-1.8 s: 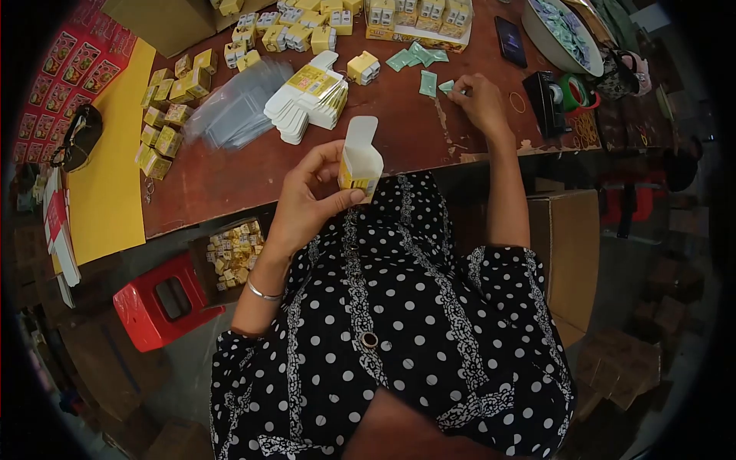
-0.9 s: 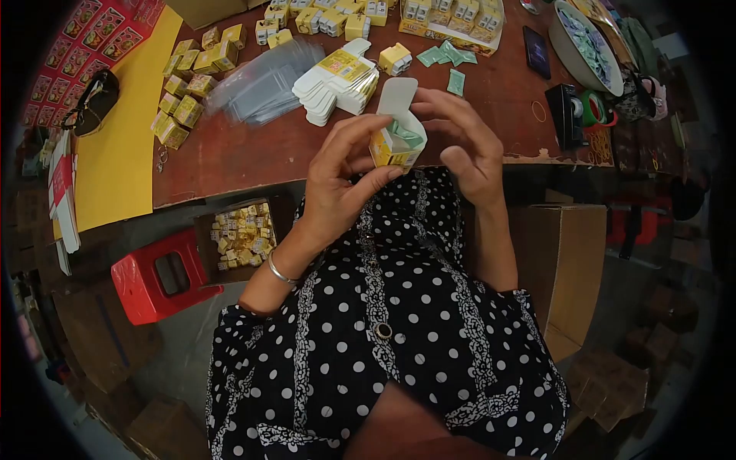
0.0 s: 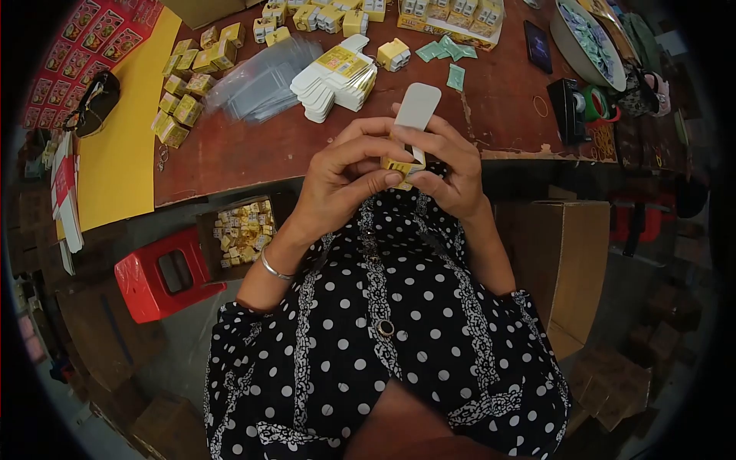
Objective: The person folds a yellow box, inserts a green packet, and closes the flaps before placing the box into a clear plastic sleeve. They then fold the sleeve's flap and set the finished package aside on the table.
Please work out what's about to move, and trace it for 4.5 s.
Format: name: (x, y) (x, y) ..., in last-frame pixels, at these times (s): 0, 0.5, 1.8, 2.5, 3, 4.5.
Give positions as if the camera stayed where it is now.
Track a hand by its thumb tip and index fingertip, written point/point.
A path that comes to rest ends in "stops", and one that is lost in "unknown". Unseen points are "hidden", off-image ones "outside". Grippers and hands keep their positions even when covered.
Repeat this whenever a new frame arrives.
small yellow carton: (404, 163) (397, 153) (337, 112) (203, 65) stops
small yellow carton: hidden hidden (331, 65) (345, 62) (372, 92) (383, 151)
left hand: (393, 174)/(403, 154) (394, 166)/(377, 117) (330, 130)/(329, 115) (356, 78)/(333, 39) (377, 117)/(365, 56) (394, 163)/(382, 120)
right hand: (413, 175)/(402, 124) (403, 164)/(399, 135) (403, 156)/(404, 120) (419, 133)/(418, 111) (404, 121)/(420, 77) (398, 143)/(403, 131)

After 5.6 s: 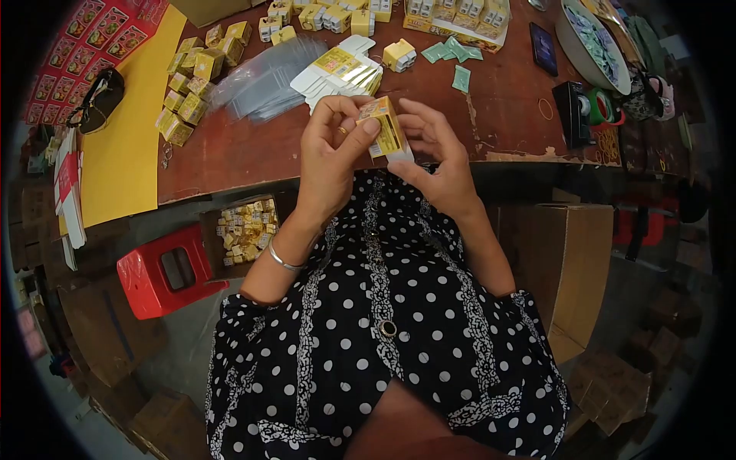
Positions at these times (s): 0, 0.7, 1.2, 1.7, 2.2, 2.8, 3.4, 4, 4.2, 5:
small yellow carton: (383, 129) (386, 144) (402, 130) (412, 145) (405, 151) (397, 154) (402, 162) (257, 79) (223, 64) (223, 64)
small yellow carton: (333, 64) (333, 64) (333, 64) (333, 64) (333, 64) (333, 64) (333, 64) (333, 64) (337, 60) (404, 119)
small green packet: (461, 78) (461, 78) (413, 107) hidden hidden hidden hidden hidden hidden hidden
left hand: (378, 126)/(366, 109) (379, 170)/(381, 126) (400, 156)/(387, 108) (406, 172)/(410, 125) (398, 163)/(381, 120) (402, 167)/(389, 123) (402, 166)/(404, 136) (243, 47)/(229, 24) (341, 64)/(321, 31) (409, 144)/(405, 86)
right hand: (396, 155)/(410, 105) (462, 84)/(464, 72) (425, 115)/(422, 99) (411, 167)/(399, 107) (405, 157)/(400, 120) (412, 142)/(418, 133) (412, 151)/(415, 142) (450, 109)/(446, 98) (445, 113)/(440, 104) (411, 134)/(429, 78)

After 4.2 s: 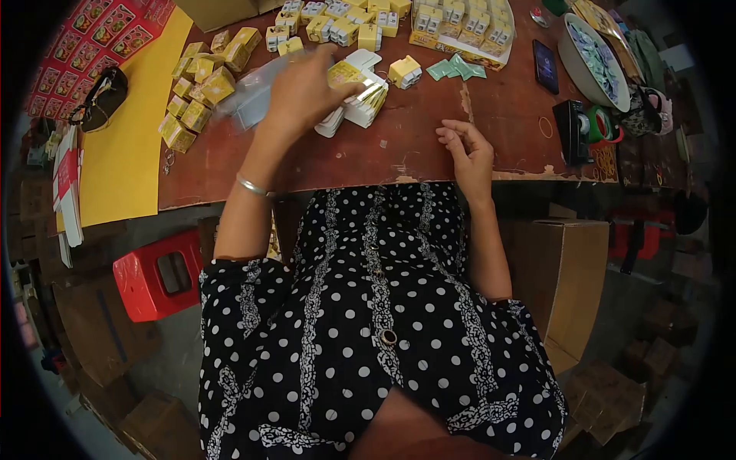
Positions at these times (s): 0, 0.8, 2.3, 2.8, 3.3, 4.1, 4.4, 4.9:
small yellow carton: (344, 77) (410, 142) (403, 168) (403, 176) (397, 161) (397, 174) (383, 166) (368, 167)
left hand: (347, 80)/(329, 45) (413, 165)/(412, 108) (412, 183)/(406, 139) (411, 178)/(414, 157) (399, 164)/(402, 152) (399, 180)/(393, 137) (378, 179)/(387, 141) (365, 192)/(376, 149)
right hand: (448, 131)/(443, 122) (416, 155)/(434, 100) (423, 156)/(425, 151) (417, 173)/(423, 161) (415, 170)/(411, 151) (422, 153)/(421, 126) (463, 112)/(460, 109) (437, 73)/(448, 67)

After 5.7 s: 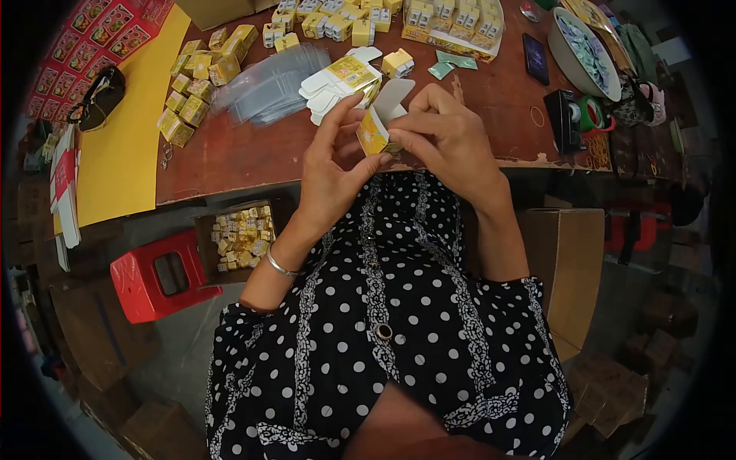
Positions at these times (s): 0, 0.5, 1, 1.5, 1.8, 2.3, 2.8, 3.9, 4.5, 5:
small yellow carton: (378, 131) (402, 161) (394, 158) (394, 156) (394, 160) (258, 67) (218, 54) stops
small yellow carton: (344, 70) (344, 70) (344, 70) (344, 70) (344, 70) (344, 70) (356, 70) (393, 154) stops
left hand: (386, 157)/(366, 101) (393, 172)/(398, 136) (392, 163)/(372, 121) (395, 165)/(379, 124) (395, 165)/(389, 130) (272, 69)/(268, 51) (367, 89)/(348, 46) (396, 169)/(403, 135) (392, 164)/(374, 126) (402, 169)/(387, 127)
right hand: (402, 129)/(397, 116) (397, 171)/(388, 121) (398, 161)/(390, 130) (405, 140)/(409, 133) (405, 147)/(408, 141) (422, 131)/(427, 96) (418, 134)/(417, 113) (402, 153)/(399, 112) (402, 153)/(398, 130) (410, 147)/(413, 137)

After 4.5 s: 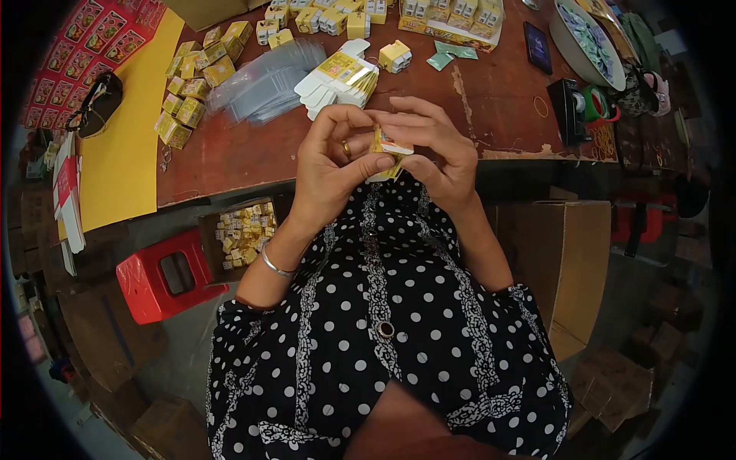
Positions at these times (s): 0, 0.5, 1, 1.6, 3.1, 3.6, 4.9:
small yellow carton: (389, 155) (390, 154) (390, 162) (399, 148) (373, 110) (379, 91) (408, 93)
left hand: (388, 160)/(369, 122) (399, 165)/(383, 122) (397, 161)/(397, 138) (396, 155)/(392, 119) (371, 134)/(374, 88) (384, 107)/(375, 71) (402, 106)/(404, 73)
right hand: (399, 149)/(394, 125) (407, 142)/(410, 132) (403, 153)/(411, 146) (411, 144)/(409, 121) (440, 67)/(452, 56) (434, 67)/(441, 56) (408, 102)/(395, 61)

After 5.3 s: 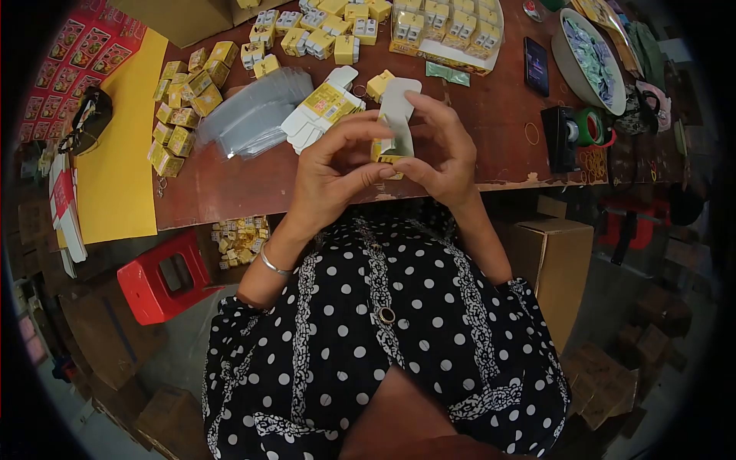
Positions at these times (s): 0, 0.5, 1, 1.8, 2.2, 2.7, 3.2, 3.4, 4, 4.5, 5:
small yellow carton: (392, 148) (393, 132) (389, 127) (387, 122) (399, 135) (398, 135) (392, 130) (390, 132) (391, 138) (251, 97) (157, 83)
left hand: (389, 171)/(390, 138) (392, 154)/(384, 105) (389, 143)/(380, 103) (391, 143)/(381, 117) (400, 160)/(399, 121) (397, 151)/(373, 107) (398, 149)/(377, 99) (399, 150)/(378, 102) (392, 145)/(390, 120) (207, 60)/(183, 44) (344, 118)/(324, 73)
right hand: (400, 155)/(403, 109) (404, 128)/(401, 116) (405, 116)/(392, 88) (399, 121)/(393, 97) (407, 156)/(402, 99) (407, 142)/(405, 115) (402, 136)/(405, 116) (403, 128)/(409, 113) (402, 138)/(406, 128) (453, 104)/(446, 94) (428, 114)/(420, 106)

